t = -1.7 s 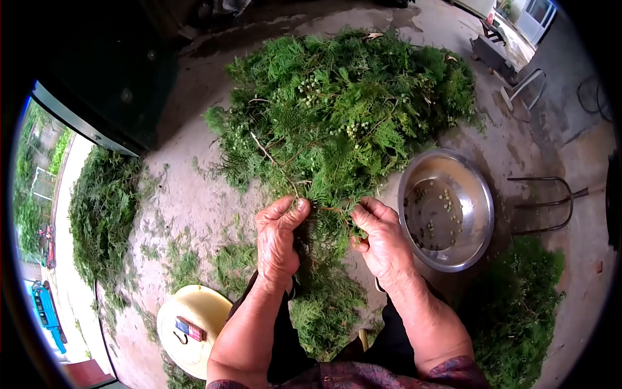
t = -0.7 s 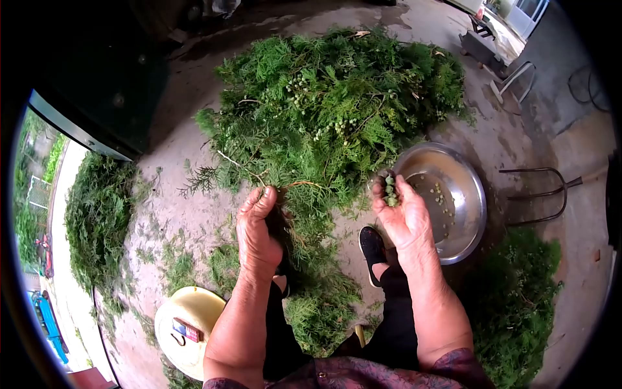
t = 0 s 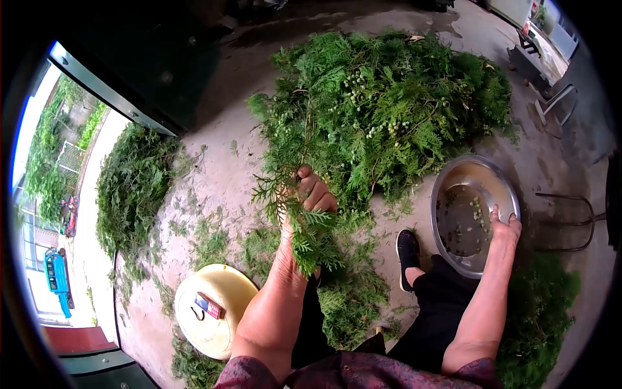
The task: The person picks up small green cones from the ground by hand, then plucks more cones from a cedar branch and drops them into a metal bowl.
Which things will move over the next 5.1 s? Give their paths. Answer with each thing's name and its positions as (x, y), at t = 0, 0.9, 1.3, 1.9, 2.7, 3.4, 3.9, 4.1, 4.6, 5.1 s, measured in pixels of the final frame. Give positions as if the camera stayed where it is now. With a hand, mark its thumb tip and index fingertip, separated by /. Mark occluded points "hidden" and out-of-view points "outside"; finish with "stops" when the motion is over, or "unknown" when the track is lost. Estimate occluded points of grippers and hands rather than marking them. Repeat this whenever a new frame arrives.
cedar branch with green cones: (389, 141) (389, 141) (389, 141) (385, 147) (363, 184) (317, 336) (304, 341) (318, 331) (309, 323) (299, 324)
left hand: (294, 176)/(300, 172) (161, 212)/(166, 200) (278, 185)/(285, 180) (286, 185)/(293, 182) (303, 215)/(309, 214) (279, 371)/(264, 364) outside (306, 370)/(302, 367) (313, 364)/(312, 349) (303, 351)/(293, 358)
right hand: (511, 215)/(506, 209) (443, 173)/(437, 171) (409, 201)/(410, 203) (371, 183)/(381, 184) (362, 247)/(365, 244) (331, 386)/(328, 383) (330, 383)/(325, 376) (335, 376)/(329, 369) (331, 371)/(326, 365) (361, 357)/(358, 345)

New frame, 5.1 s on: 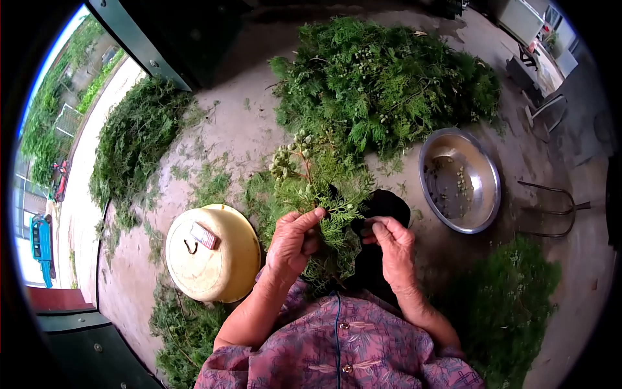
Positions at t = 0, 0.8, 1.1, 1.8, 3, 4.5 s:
cedar branch with green cones: (316, 190) (316, 199) (315, 199) (302, 198) (319, 192) (343, 202)
left hand: (319, 211)/(309, 220) (322, 222)/(318, 223) (327, 224)/(326, 224) (318, 224)/(317, 226) (341, 225)/(337, 237) (344, 225)/(347, 236)
right hand: (370, 227)/(366, 220) (357, 227)/(350, 217) (359, 219)/(363, 212) (346, 224)/(345, 204) (386, 205)/(377, 199) (413, 192)/(413, 189)

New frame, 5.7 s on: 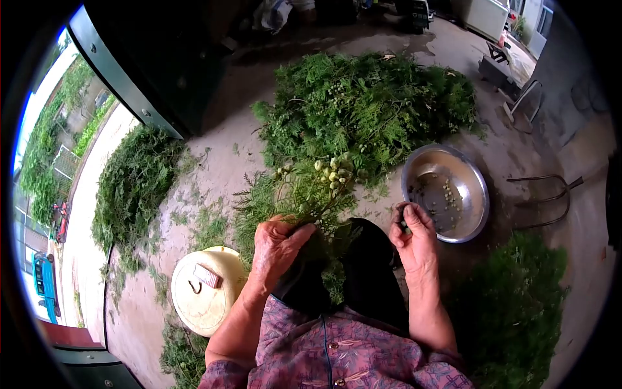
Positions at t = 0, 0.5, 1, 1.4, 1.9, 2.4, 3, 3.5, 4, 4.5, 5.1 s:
cedar branch with green cones: (301, 199) (321, 235) (312, 239) (311, 243) (309, 242) (306, 244) (304, 243) (303, 242) (326, 239) (305, 238) (319, 233)
handful of small green cones: (404, 224) (399, 233) (393, 241) (388, 248) (381, 249) (374, 250) (369, 248) (364, 246) (417, 224) (362, 253) (425, 232)
left hand: (308, 228)/(304, 232) (332, 261)/(324, 260) (329, 265)/(333, 251) (330, 269)/(336, 250) (329, 268)/(336, 250) (330, 268)/(334, 250) (331, 267)/(333, 251) (328, 267)/(334, 249) (340, 272)/(348, 253) (347, 269)/(344, 253) (344, 263)/(342, 257)
right hand: (410, 206)/(401, 208) (393, 217)/(387, 214) (376, 232)/(380, 226) (388, 231)/(384, 230) (350, 261)/(344, 248) (372, 242)/(370, 238) (348, 263)/(343, 245) (362, 251)/(359, 243) (420, 220)/(417, 213) (358, 259)/(356, 246) (433, 225)/(428, 224)

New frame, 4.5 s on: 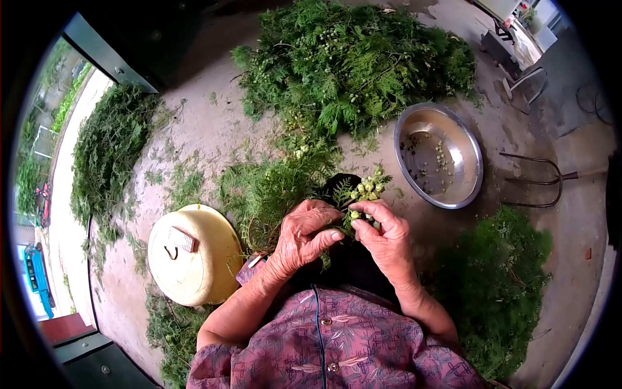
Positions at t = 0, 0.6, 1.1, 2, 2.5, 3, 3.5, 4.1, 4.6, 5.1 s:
cedar branch with green cones: (292, 196) (308, 191) (318, 188) (308, 199) (313, 200) stops
handful of small green cones: (362, 218) (426, 196) (457, 178) hidden hidden hidden hidden hidden hidden hidden
left hand: (344, 238)/(339, 216) (338, 227)/(335, 220) (342, 216)/(342, 199) (333, 225)/(350, 204) (334, 223)/(348, 205) (332, 227)/(349, 207) (331, 225)/(349, 206) (346, 224)/(351, 206) (362, 212)/(364, 202) (359, 209)/(360, 200)
right hand: (356, 224)/(354, 208) (435, 188)/(430, 187) (468, 172)/(463, 164) (364, 213)/(364, 198) (391, 206)/(389, 200) (413, 188)/(408, 182) (415, 198)/(415, 193) (381, 212)/(385, 204) (385, 215)/(388, 208) (399, 214)/(400, 204)

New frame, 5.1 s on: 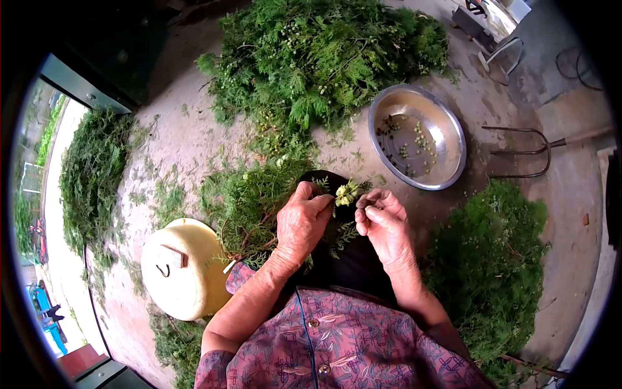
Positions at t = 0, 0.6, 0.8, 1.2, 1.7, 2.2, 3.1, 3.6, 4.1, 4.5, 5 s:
handful of small green cones: hidden hidden (378, 220) (407, 194) (430, 172) (446, 156) hidden hidden hidden hidden hidden
handful of small green cones: hidden hidden hidden hidden hidden hidden hidden hidden hidden (373, 218) (445, 146)
left hand: (330, 207)/(330, 197) (327, 206)/(328, 196) (327, 208)/(330, 195) (326, 212)/(329, 200) (323, 211)/(328, 200) (323, 213)/(334, 199) (327, 225)/(334, 203) (326, 220)/(334, 204) (326, 215)/(333, 202) (334, 217)/(334, 206) (340, 215)/(335, 194)
right hand: (371, 208)/(371, 197) (352, 212)/(355, 209) (379, 205)/(379, 199) (345, 209)/(346, 192) (387, 205)/(385, 203) (456, 148)/(447, 142) (335, 224)/(344, 197) (368, 203)/(368, 196) (339, 216)/(346, 206) (375, 208)/(371, 204) (452, 144)/(448, 139)

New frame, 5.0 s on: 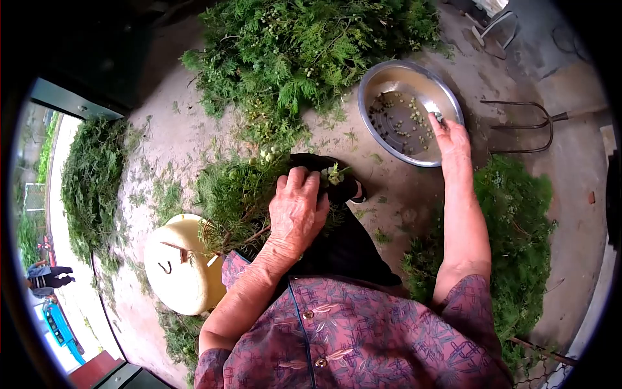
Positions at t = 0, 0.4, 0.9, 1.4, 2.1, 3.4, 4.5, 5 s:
cedar branch with green cones: (260, 194) (255, 195) (243, 197) (243, 128) (275, 42) (300, 49) (300, 40) (303, 41)
left hand: (323, 197)/(316, 175) (323, 200)/(308, 194) (286, 199)/(282, 185) (275, 128)/(279, 111) (295, 48)/(301, 38) (307, 48)/(308, 53) (305, 37)/(306, 40) (312, 40)/(313, 45)
right hand: (445, 117)/(441, 112) (423, 119)/(417, 114) (361, 140)/(352, 135) (332, 98)/(326, 82) (346, 12)/(338, 13) (319, 40)/(315, 33) (322, 32)/(313, 29) (317, 32)/(312, 36)

